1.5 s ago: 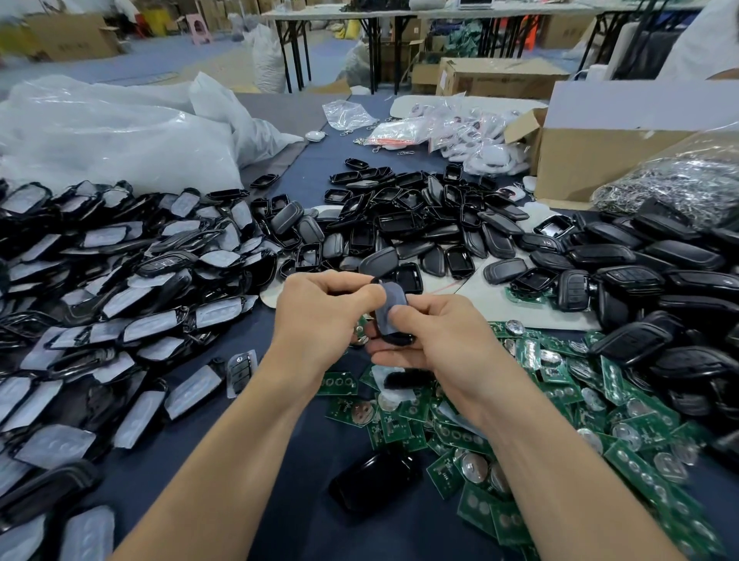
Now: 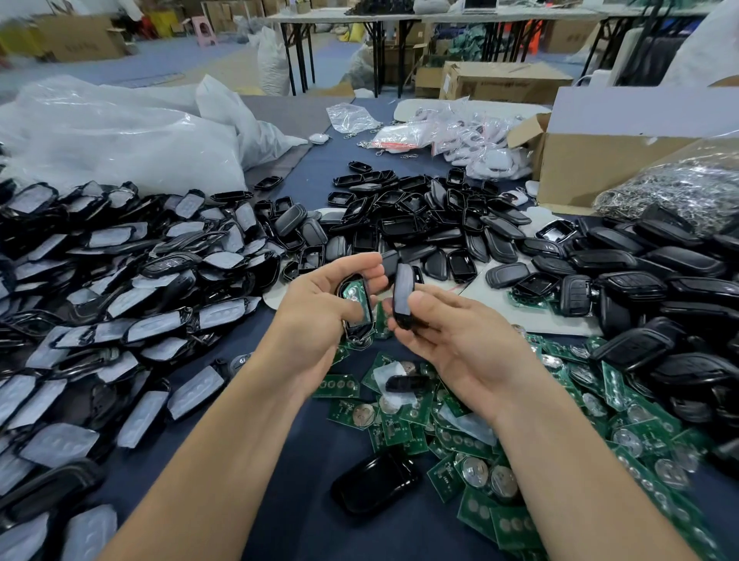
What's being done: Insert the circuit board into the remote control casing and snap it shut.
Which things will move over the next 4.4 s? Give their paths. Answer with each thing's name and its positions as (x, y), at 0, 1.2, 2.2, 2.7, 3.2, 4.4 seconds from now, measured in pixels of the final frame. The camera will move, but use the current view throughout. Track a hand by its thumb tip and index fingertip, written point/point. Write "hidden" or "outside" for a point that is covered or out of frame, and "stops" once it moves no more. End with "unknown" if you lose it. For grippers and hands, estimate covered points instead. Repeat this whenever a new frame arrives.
black remote casing with fitted circuit board: (356, 308) (396, 301) (392, 307) (392, 310) (395, 306) (397, 296)
left hand: (357, 322)/(379, 266) (387, 308)/(400, 266) (374, 286)/(388, 280) (381, 290)/(399, 278) (392, 285)/(400, 266) (393, 275)/(402, 275)
right hand: (404, 299)/(392, 291) (398, 326)/(394, 296) (395, 306)/(389, 285) (400, 308)/(400, 288) (400, 300)/(404, 284) (402, 296)/(405, 286)

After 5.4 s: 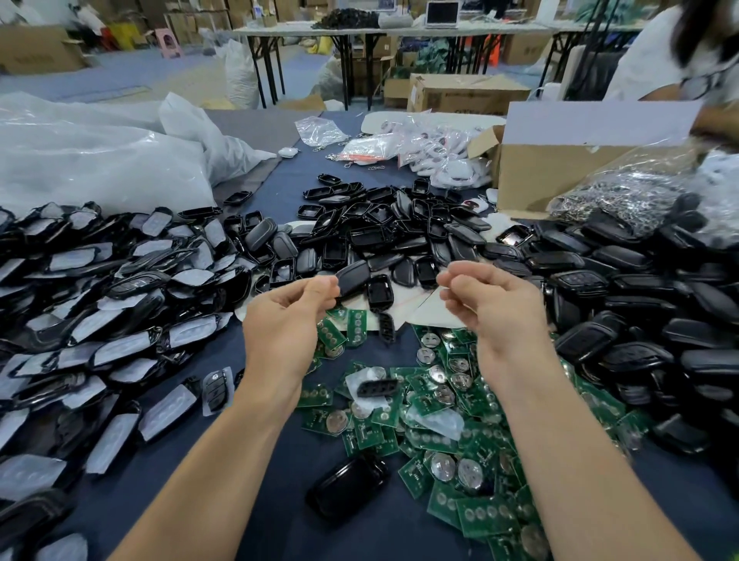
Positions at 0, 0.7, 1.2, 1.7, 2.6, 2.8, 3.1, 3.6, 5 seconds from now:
black remote back casing: (404, 273) (408, 305) (403, 297) (400, 309) (391, 318) (397, 314) (405, 313) (399, 311) (384, 319)
green circuit board: (356, 326) (351, 321) (359, 306) (388, 304) (383, 316) (392, 313) (398, 309) (396, 308) (383, 324)
left hand: (321, 277)/(334, 276) (356, 332)/(361, 296) (365, 310)/(366, 286) (380, 314)/(394, 294) (380, 309)/(373, 284) (382, 314)/(389, 295) (404, 330)/(397, 292) (403, 330)/(398, 291) (381, 316)/(384, 302)
right hand: (450, 290)/(449, 272) (410, 307)/(418, 301) (413, 297)/(383, 305) (406, 307)/(377, 305) (396, 320)/(370, 312) (401, 318)/(377, 309) (406, 316)/(389, 302) (407, 313)/(393, 301) (389, 327)/(376, 291)

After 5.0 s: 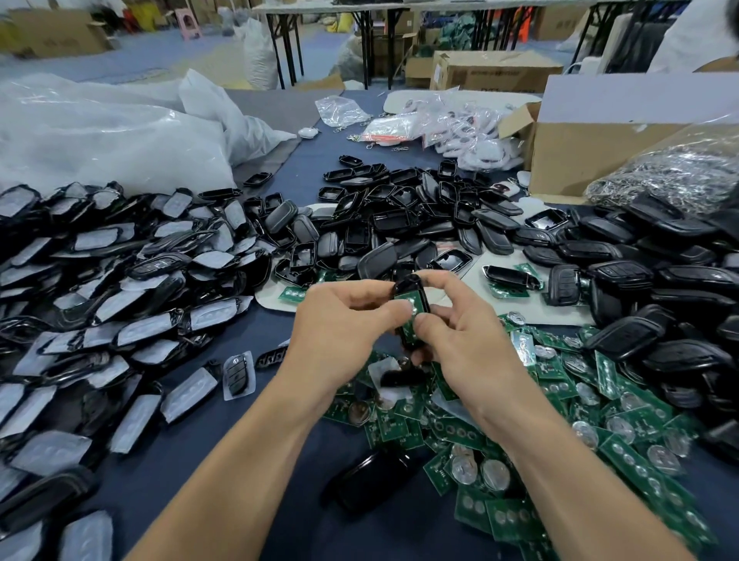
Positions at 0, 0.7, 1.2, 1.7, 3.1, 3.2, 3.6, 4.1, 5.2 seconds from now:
black remote back casing: (411, 308) (414, 304) (406, 295) (421, 297) (433, 293) (439, 293) (455, 292) (448, 294) (442, 299)
green circuit board: (410, 312) (414, 304) (411, 296) (422, 295) (434, 292) (441, 292) (456, 291) (449, 293) (447, 295)
black remote front cover with button pad: hidden hidden hidden hidden (379, 261) (405, 267) (429, 298) (411, 289) (425, 306)
left hand: (406, 304)/(410, 289) (412, 297)/(414, 275) (399, 298)/(389, 291) (412, 297)/(413, 286) (379, 270)/(387, 253) (402, 277)/(404, 264) (427, 311)/(419, 290) (406, 293)/(400, 277) (415, 299)/(415, 283)
right hand: (415, 316)/(402, 277) (418, 313)/(409, 296) (419, 317)/(419, 285) (418, 315)/(412, 267) (443, 294)/(409, 285) (446, 297)/(418, 288) (452, 297)/(435, 283) (450, 304)/(433, 279) (440, 312)/(429, 292)

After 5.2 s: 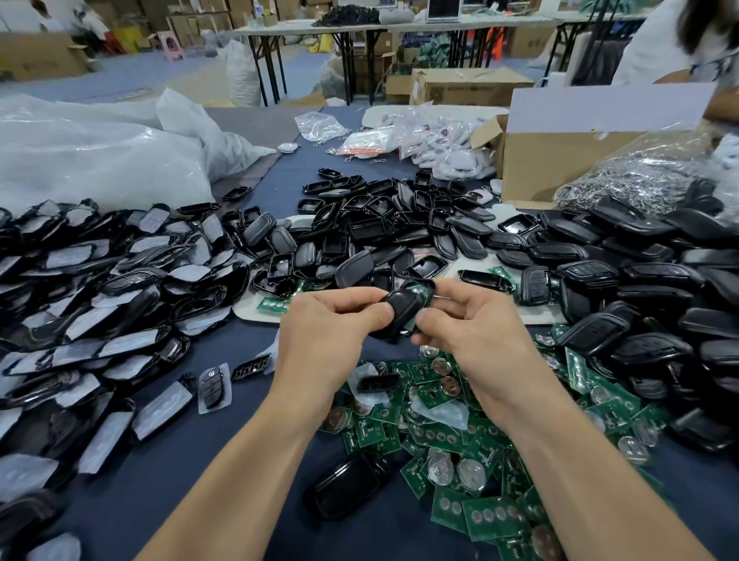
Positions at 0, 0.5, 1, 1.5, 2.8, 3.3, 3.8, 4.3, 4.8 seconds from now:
black remote back casing: (416, 303) (403, 324) (410, 345) (410, 345) (388, 319) (389, 312) (396, 311) stops
green circuit board: (420, 298) (406, 321) (411, 344) (411, 344) (391, 316) (391, 311) hidden hidden hidden
black remote front cover with button pad: (400, 310) (397, 300) (407, 303) (409, 298) (443, 286) (420, 304) (405, 311) stops
left hand: (390, 304)/(388, 288) (391, 302)/(390, 287) (404, 310)/(399, 283) (413, 321)/(401, 274) (387, 319)/(400, 292) (389, 299)/(384, 274) (395, 315)/(397, 288) (398, 333)/(400, 284) (411, 320)/(405, 278)
right hand: (415, 316)/(403, 297) (414, 323)/(410, 291) (415, 307)/(410, 304) (416, 299)/(412, 296) (450, 286)/(440, 267) (418, 307)/(412, 278) (401, 324)/(397, 286) stops

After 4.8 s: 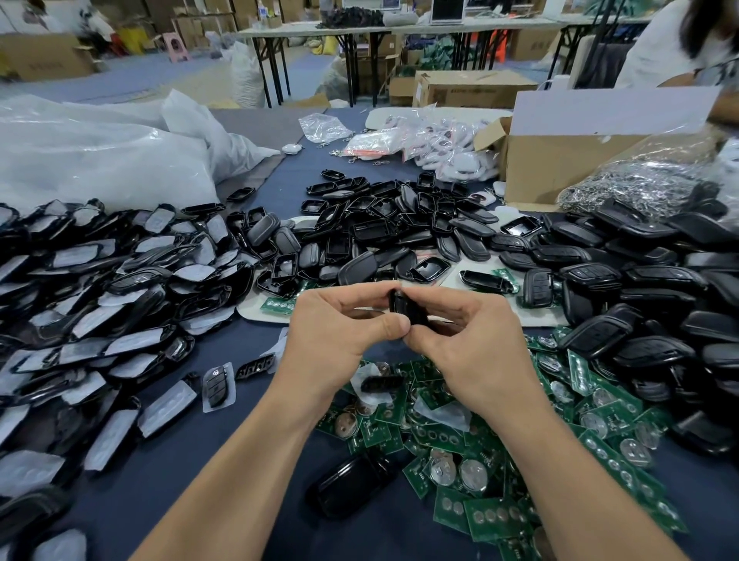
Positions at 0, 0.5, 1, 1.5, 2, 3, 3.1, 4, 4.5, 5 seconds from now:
black remote back casing: (403, 309) (411, 327) (411, 326) (403, 316) (407, 317) (406, 337) (405, 323) (388, 322) (400, 313) hidden
black remote front cover with button pad: (411, 309) (414, 323) (409, 322) (403, 310) (407, 312) (407, 332) (408, 318) (389, 318) (402, 309) hidden
left hand: (414, 321)/(408, 279) (394, 300)/(401, 286) (383, 301)/(391, 292) (384, 293)/(394, 287) (394, 300)/(398, 288) (411, 299)/(412, 288) (402, 291)/(408, 283) (389, 286)/(406, 296) (397, 310)/(407, 288) (355, 277)/(362, 275)
right hand: (404, 330)/(399, 286) (400, 337)/(384, 290) (398, 337)/(390, 289) (409, 313)/(408, 299) (412, 312)/(411, 292) (397, 323)/(396, 304) (403, 316)/(402, 302) (392, 330)/(393, 321) (400, 323)/(395, 304) (531, 255)/(523, 245)

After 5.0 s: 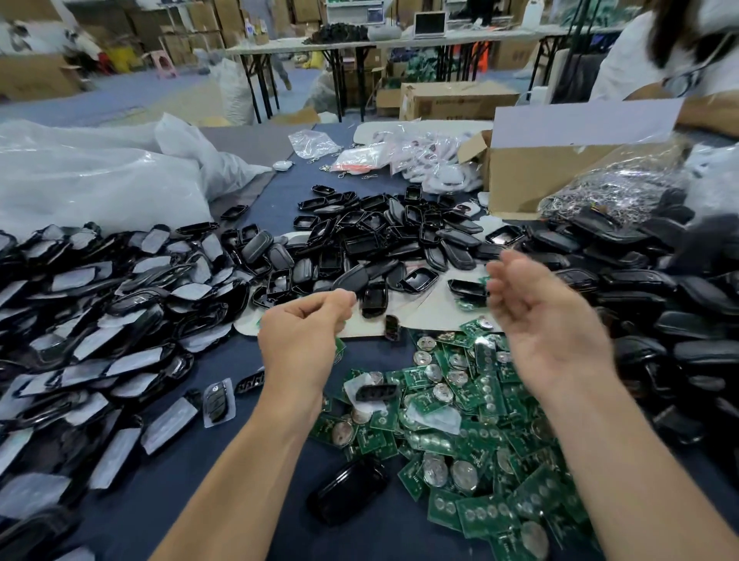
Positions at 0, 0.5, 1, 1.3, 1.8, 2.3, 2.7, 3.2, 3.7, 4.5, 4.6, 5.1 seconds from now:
black remote back casing: (469, 290) (432, 292) (384, 316) (323, 295) (321, 310) (340, 314) (347, 318) (348, 314) (345, 322) (348, 327) (352, 322) (383, 326)
green circuit board: hidden hidden hidden hidden hidden (392, 317) (388, 313) (386, 329) (381, 308) (361, 325) (371, 324) (391, 324)
left hand: (346, 290)/(353, 289) (328, 285)/(336, 284) (374, 333)/(380, 293) (339, 318)/(345, 302) (325, 326)/(301, 266) (347, 327)/(356, 287) (353, 338)/(366, 281) (383, 310)/(380, 294) (357, 287)/(376, 284) (338, 293)/(365, 300) (345, 311)/(371, 298) (365, 330)/(377, 307)
right hand: (509, 266)/(502, 255) (441, 296)/(420, 287) (390, 337)/(362, 314) (402, 337)/(385, 339) (398, 361)/(393, 364) (391, 317)/(393, 316) (393, 328)/(392, 302) (385, 339)/(381, 335) (386, 321)/(384, 324) (370, 334)/(370, 346) (380, 327)/(377, 323) (405, 318)/(403, 316)

